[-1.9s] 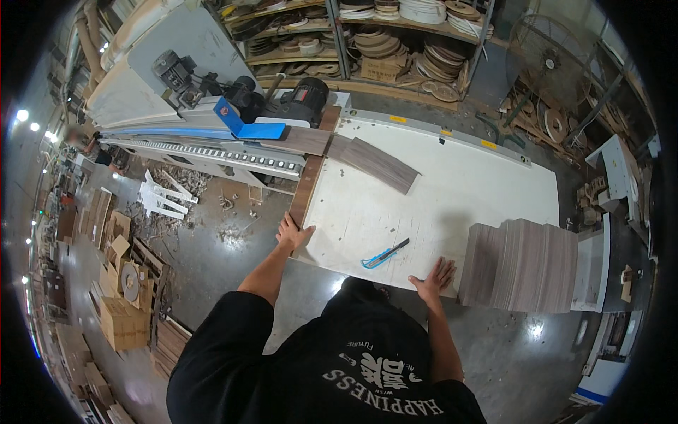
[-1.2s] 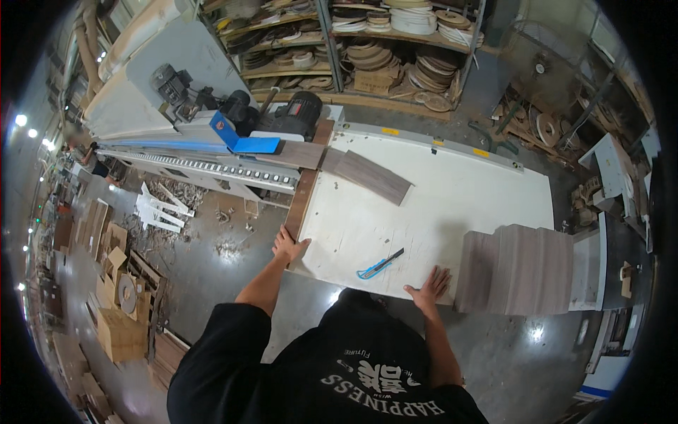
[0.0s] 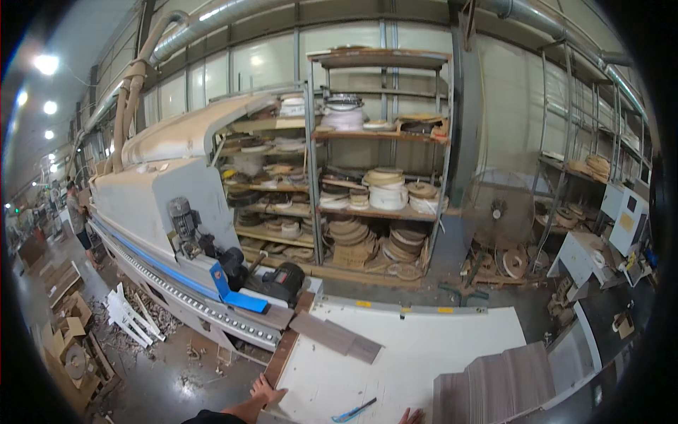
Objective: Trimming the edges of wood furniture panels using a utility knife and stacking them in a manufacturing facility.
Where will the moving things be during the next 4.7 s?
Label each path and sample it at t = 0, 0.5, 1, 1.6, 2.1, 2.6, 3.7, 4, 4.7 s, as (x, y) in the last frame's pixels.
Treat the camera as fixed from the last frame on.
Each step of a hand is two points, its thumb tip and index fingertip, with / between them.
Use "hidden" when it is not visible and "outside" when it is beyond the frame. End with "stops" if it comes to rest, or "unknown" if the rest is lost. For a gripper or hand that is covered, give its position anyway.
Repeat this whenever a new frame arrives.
left hand: (288, 390)/(259, 374) (328, 374)/(296, 358) (290, 397)/(276, 375) (287, 393)/(262, 374) (285, 395)/(257, 376) (281, 393)/(256, 376) outside outside outside
right hand: outside/(411, 409) outside/(405, 417) outside/(407, 417) outside/(411, 414) outside/(412, 414) outside/(410, 414) outside outside outside

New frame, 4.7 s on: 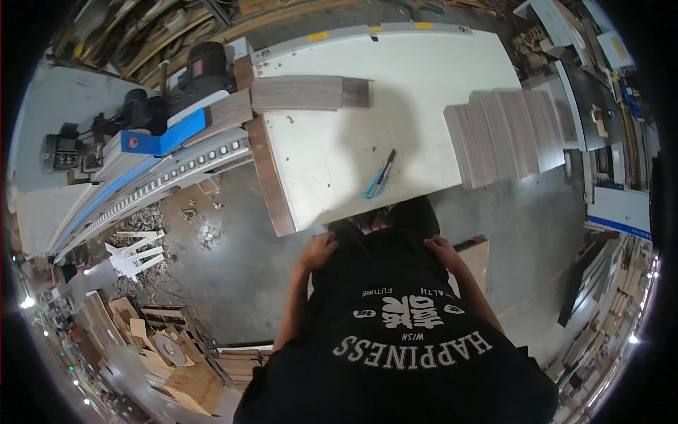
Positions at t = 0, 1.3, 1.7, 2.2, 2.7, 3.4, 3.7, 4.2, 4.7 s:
bundle of gray wood-grain panels: (309, 93) (309, 93) (309, 93) (309, 93) (309, 93) (312, 99) (313, 100) (338, 94) (374, 116)
left hand: (337, 242)/(332, 244) (414, 254)/(412, 247) (411, 258)/(409, 255) (405, 250)/(402, 245) (360, 175)/(362, 150) (298, 107)/(295, 75) (300, 104)/(302, 77) (334, 105)/(327, 77) (371, 129)/(368, 102)
right hand: (425, 242)/(427, 249) (436, 277)/(439, 271) (436, 284)/(435, 283) (437, 277)/(437, 277) (446, 230)/(446, 228) (373, 208)/(375, 196) (394, 222)/(396, 215) (422, 213)/(422, 211) (416, 210)/(418, 205)

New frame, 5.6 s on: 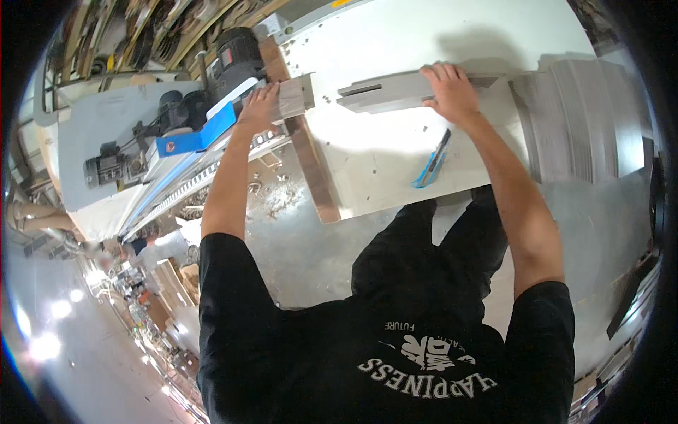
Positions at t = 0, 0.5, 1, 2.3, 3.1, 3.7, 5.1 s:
bundle of gray wood-grain panels: (408, 90) (411, 93) (422, 90) (416, 85) (424, 89) (423, 85) (431, 86)
gray wood-grain panel: (275, 102) (369, 57) hidden hidden hidden hidden hidden
gray wood-grain panel: hidden hidden (262, 96) (262, 96) (362, 50) hidden hidden
left hand: (277, 128)/(276, 83) (373, 77)/(365, 32) (390, 101)/(374, 78) (368, 96)/(359, 81) (387, 74)/(379, 21) (410, 103)/(397, 71) (394, 96)/(369, 78)
right hand: (427, 100)/(423, 69) (425, 104)/(421, 74) (426, 107)/(421, 67) (435, 106)/(427, 64) (430, 108)/(421, 66) (429, 109)/(423, 64) (401, 120)/(388, 73)

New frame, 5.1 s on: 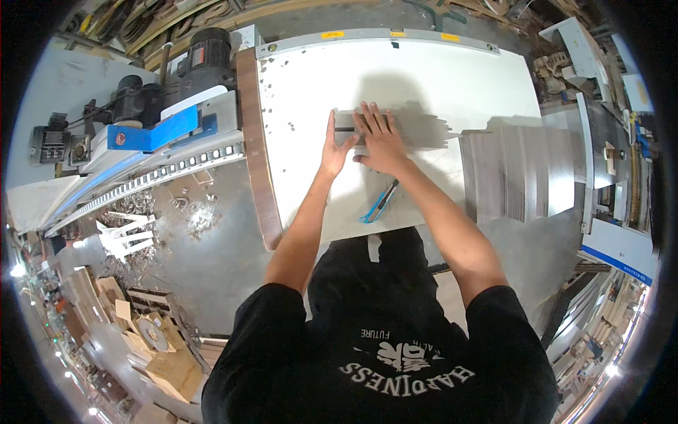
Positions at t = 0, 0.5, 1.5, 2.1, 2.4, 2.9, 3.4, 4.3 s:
blue utility knife: (380, 202) (375, 204) (307, 225) stops
gray wood-grain panel: hidden hidden (235, 104) (231, 105) (222, 109) (330, 91) hidden hidden
left hand: (358, 134)/(334, 112) (387, 194)/(380, 182) (381, 191)/(379, 188) (256, 147)/(232, 96) (221, 135)/(218, 84) (328, 82)/(321, 74) (327, 122)/(317, 118) (320, 118)/(317, 111)
right hand: (357, 156)/(356, 111) (361, 135)/(345, 109) (356, 135)/(342, 109) (378, 148)/(382, 110) (377, 147)/(382, 110) (378, 149)/(384, 110) (380, 149)/(392, 103) (412, 148)/(425, 126)

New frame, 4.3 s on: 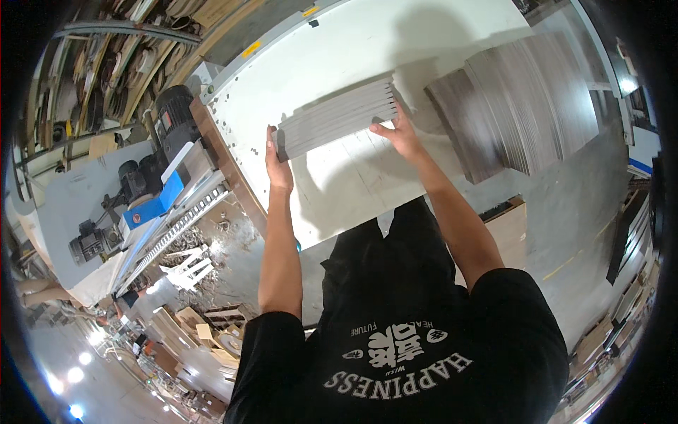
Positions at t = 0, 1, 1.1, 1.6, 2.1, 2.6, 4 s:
blue utility knife: (298, 245) (298, 245) (298, 245) (298, 245) (298, 245) (298, 245) (304, 205)
bundle of gray wood-grain panels: (335, 118) (334, 119) (333, 120) (334, 118) (363, 117) (358, 154) (356, 161)
left hand: (267, 139)/(271, 127) (265, 139)/(272, 125) (266, 140)/(271, 125) (354, 141)/(331, 90) (351, 153)/(324, 107) (374, 175)/(337, 134) (316, 201)/(310, 196)
right hand: (369, 128)/(386, 92) (363, 136)/(365, 109) (361, 137)/(363, 112) (373, 126)/(382, 80) (389, 136)/(384, 76) (383, 169)/(351, 119) (362, 187)/(342, 132)

